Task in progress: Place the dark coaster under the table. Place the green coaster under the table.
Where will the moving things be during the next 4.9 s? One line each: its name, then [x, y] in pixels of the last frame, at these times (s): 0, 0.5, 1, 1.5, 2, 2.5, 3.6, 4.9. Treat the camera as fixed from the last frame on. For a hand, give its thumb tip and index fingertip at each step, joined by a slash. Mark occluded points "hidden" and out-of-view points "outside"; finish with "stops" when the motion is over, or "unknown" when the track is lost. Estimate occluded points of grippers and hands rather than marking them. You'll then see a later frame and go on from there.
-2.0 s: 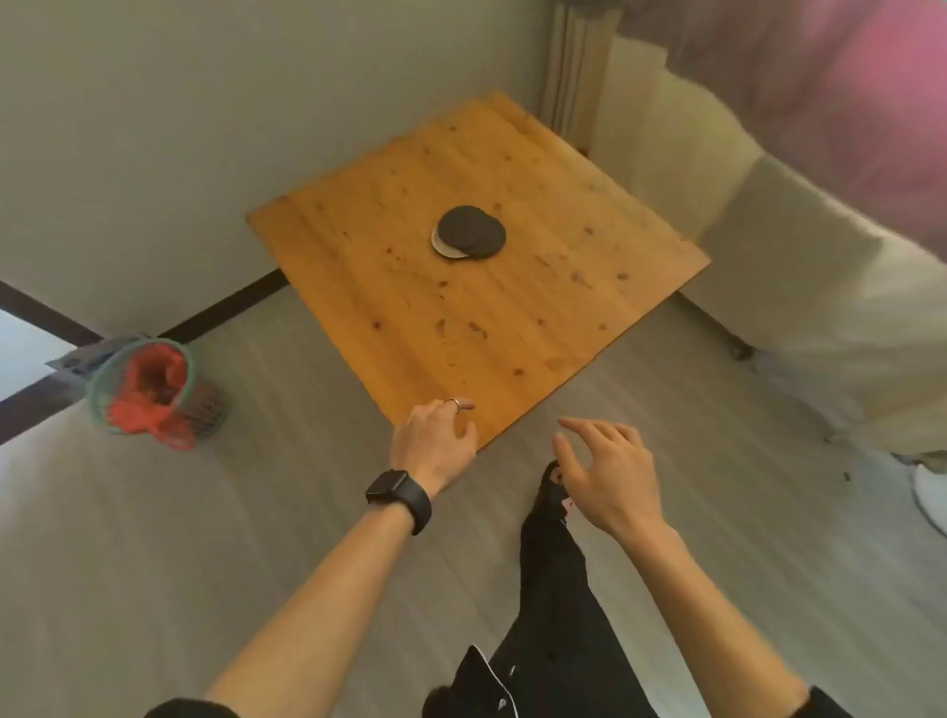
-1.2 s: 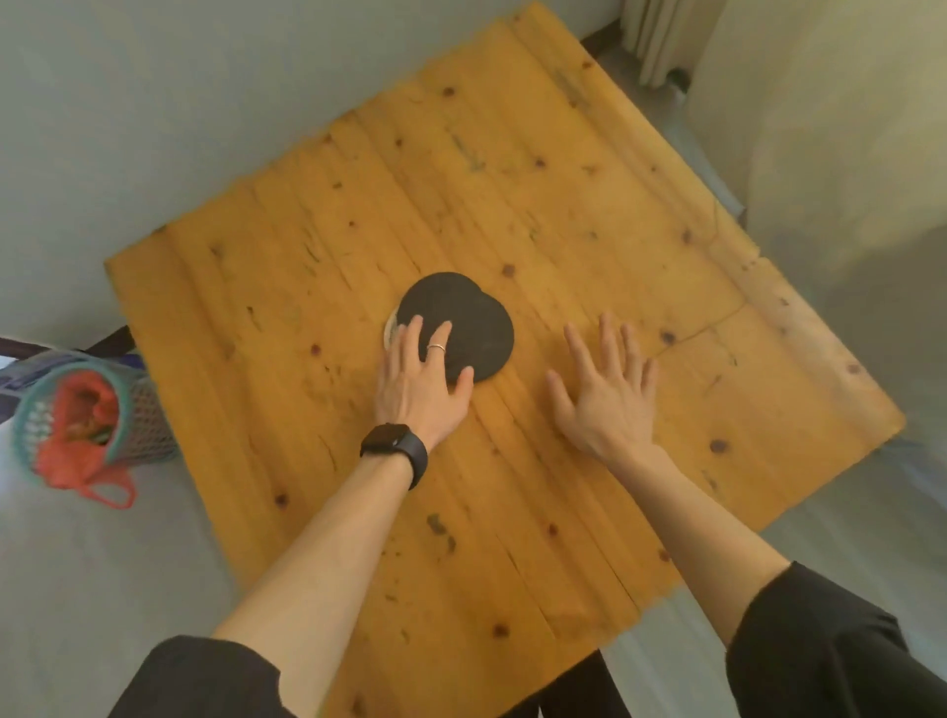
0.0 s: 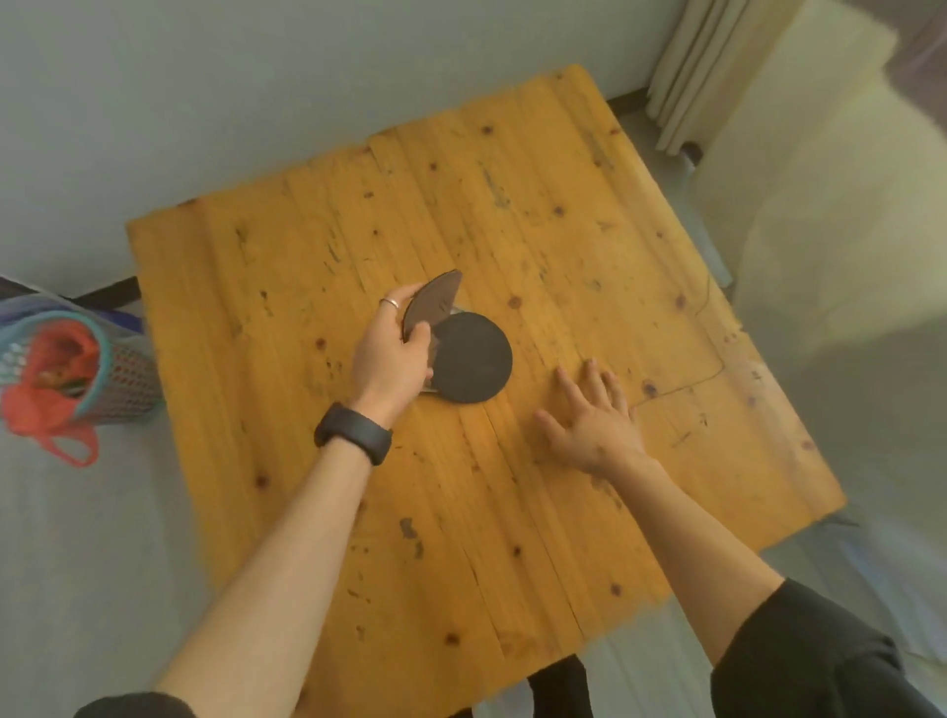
dark brown coaster with coffee cup print: [431, 305] [580, 560] [581, 645] [544, 569] [552, 566] stops
green coaster with dotted teapot print: [469, 357] [469, 357] [469, 357] [469, 357] [469, 357] [469, 357] [482, 378] outside
left hand: [421, 320]/[423, 285] [550, 578]/[515, 524] [539, 667]/[524, 652] [505, 592]/[497, 595] [514, 586]/[506, 590] [519, 588]/[505, 568] [428, 387]/[418, 342] outside
right hand: [539, 407]/[561, 369] [684, 566]/[629, 573] [620, 653]/[621, 641] [590, 546]/[590, 538] [598, 548]/[598, 543] [599, 554]/[600, 542] [486, 383]/[529, 338] outside

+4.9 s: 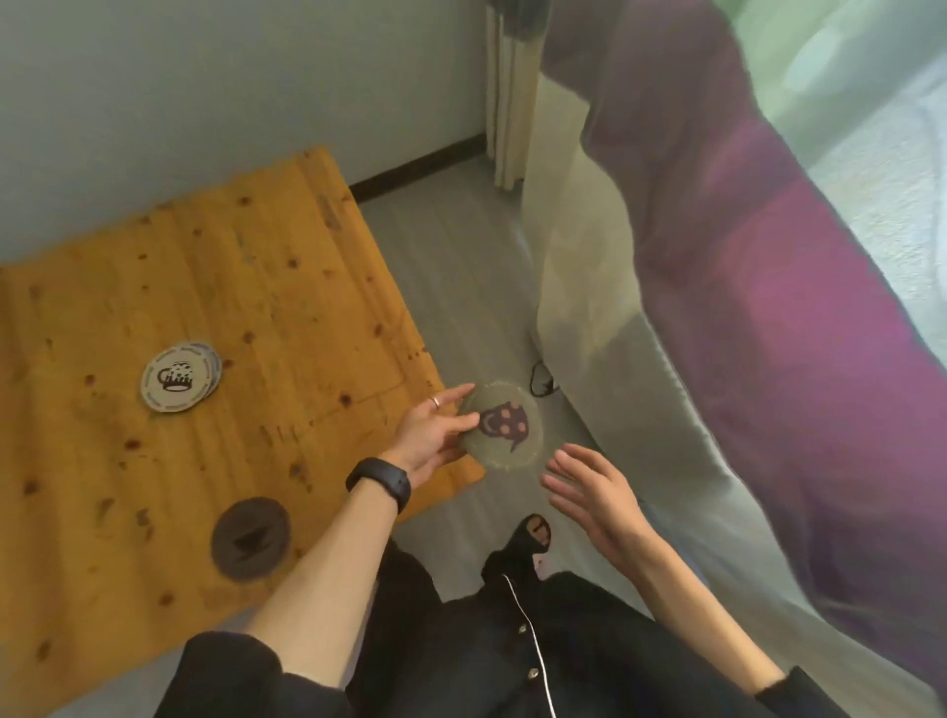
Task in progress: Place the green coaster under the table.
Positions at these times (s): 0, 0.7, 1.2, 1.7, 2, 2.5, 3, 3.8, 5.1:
green coaster with dotted teapot print: [500, 425] [488, 319] [380, 284] [346, 272] [350, 276] [342, 303] [342, 296] [345, 306] [349, 307]
left hand: [479, 421]/[477, 390] [469, 329]/[457, 327] [362, 293]/[349, 293] [349, 291]/[354, 308] [354, 294]/[357, 308] [351, 324]/[349, 338] [352, 318]/[349, 329] [354, 326]/[345, 341] [309, 334]/[299, 356]
right hand: [554, 456]/[557, 446] [505, 318]/[511, 312] [392, 248]/[403, 252] [332, 252]/[327, 254] [334, 258]/[328, 261] [331, 280]/[324, 287] [332, 271]/[327, 273] [337, 281]/[328, 282] [304, 287]/[295, 292]

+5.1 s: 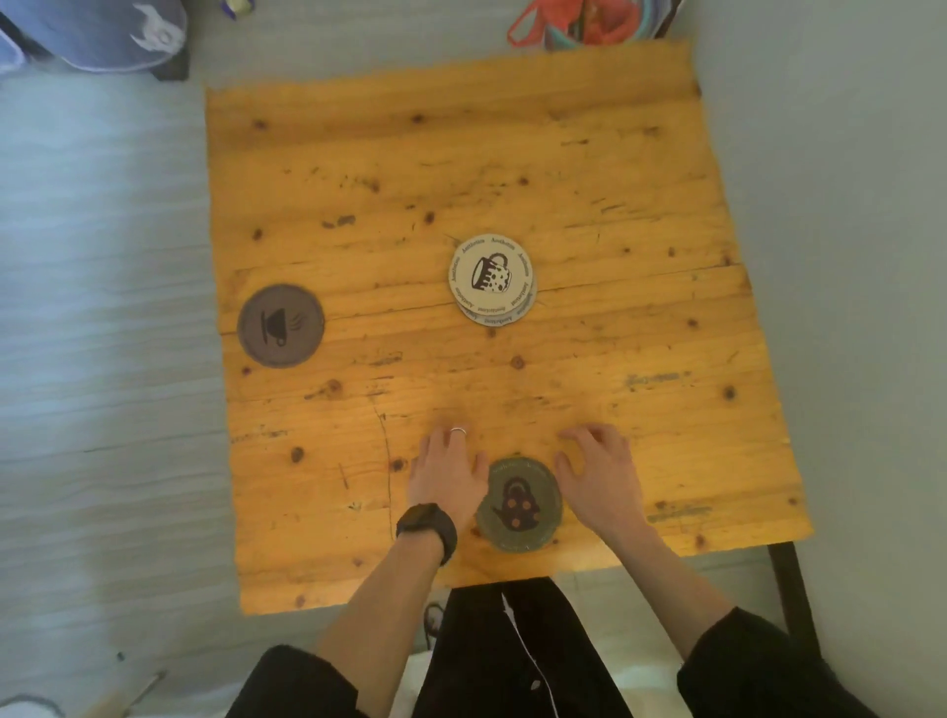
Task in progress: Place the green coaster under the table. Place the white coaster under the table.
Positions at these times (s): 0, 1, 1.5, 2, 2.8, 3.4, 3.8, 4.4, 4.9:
white coaster with mug print: [491, 275] [527, 267] [846, 448] outside [834, 278] [694, 264] [686, 267] stops
left hand: [483, 447]/[467, 419] [505, 253]/[503, 242] [835, 411]/[820, 399] outside [805, 296]/[781, 316] [705, 294]/[701, 309] [690, 298]/[692, 310] [691, 300]/[694, 312] [661, 295]/[630, 318]
right hand: [557, 454]/[559, 435] [552, 387]/[572, 339] [924, 447]/[878, 441] outside [867, 250]/[862, 244] [691, 234]/[680, 233] [681, 238]/[673, 232] [676, 240]/[670, 233] [665, 239]/[641, 234]

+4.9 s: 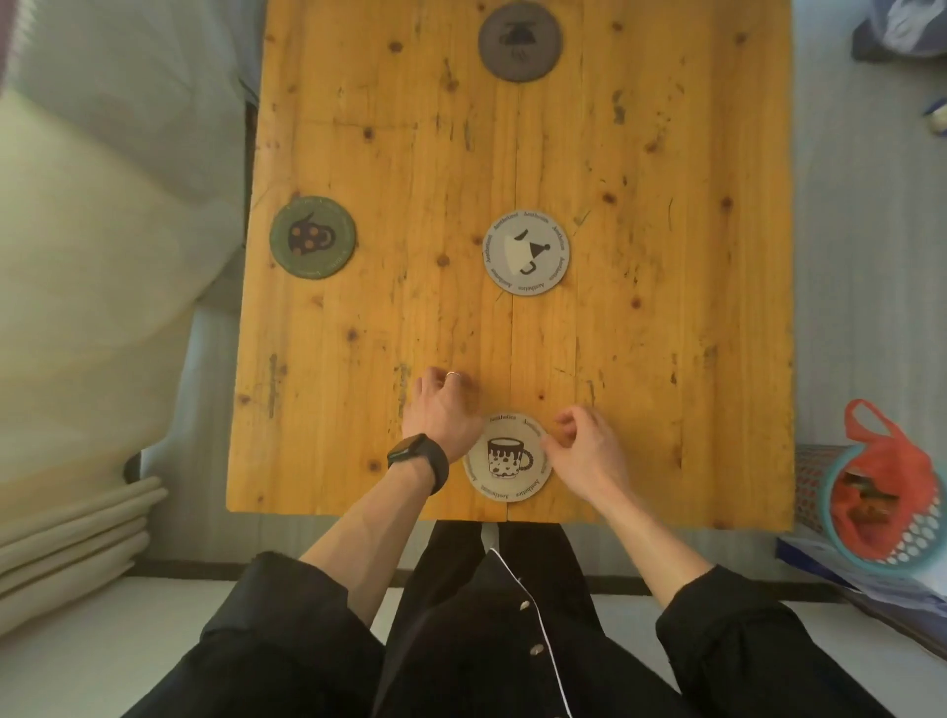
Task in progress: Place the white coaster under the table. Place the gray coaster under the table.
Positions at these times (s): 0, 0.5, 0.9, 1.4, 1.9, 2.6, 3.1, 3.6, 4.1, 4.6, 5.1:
gray coaster with teapot print: [525, 252] [525, 252] [525, 252] [571, 422] [719, 553] outside outside [819, 264] [744, 247] [736, 249] [736, 249]
left hand: [479, 410]/[465, 383] [496, 323]/[463, 273] [496, 321]/[463, 273] [545, 357]/[534, 362] [687, 516]/[669, 510] outside/[934, 502] [894, 350]/[870, 358] [789, 296]/[778, 305] [737, 287]/[732, 294] [723, 285]/[728, 292] [723, 288]/[719, 295]
right hand: [541, 434]/[554, 417] [531, 261]/[585, 257] [536, 270]/[553, 269] [592, 432]/[594, 410] [745, 573]/[752, 572] outside outside [854, 229]/[833, 223] [746, 203]/[737, 205] [734, 208]/[733, 206] [732, 207]/[731, 204]

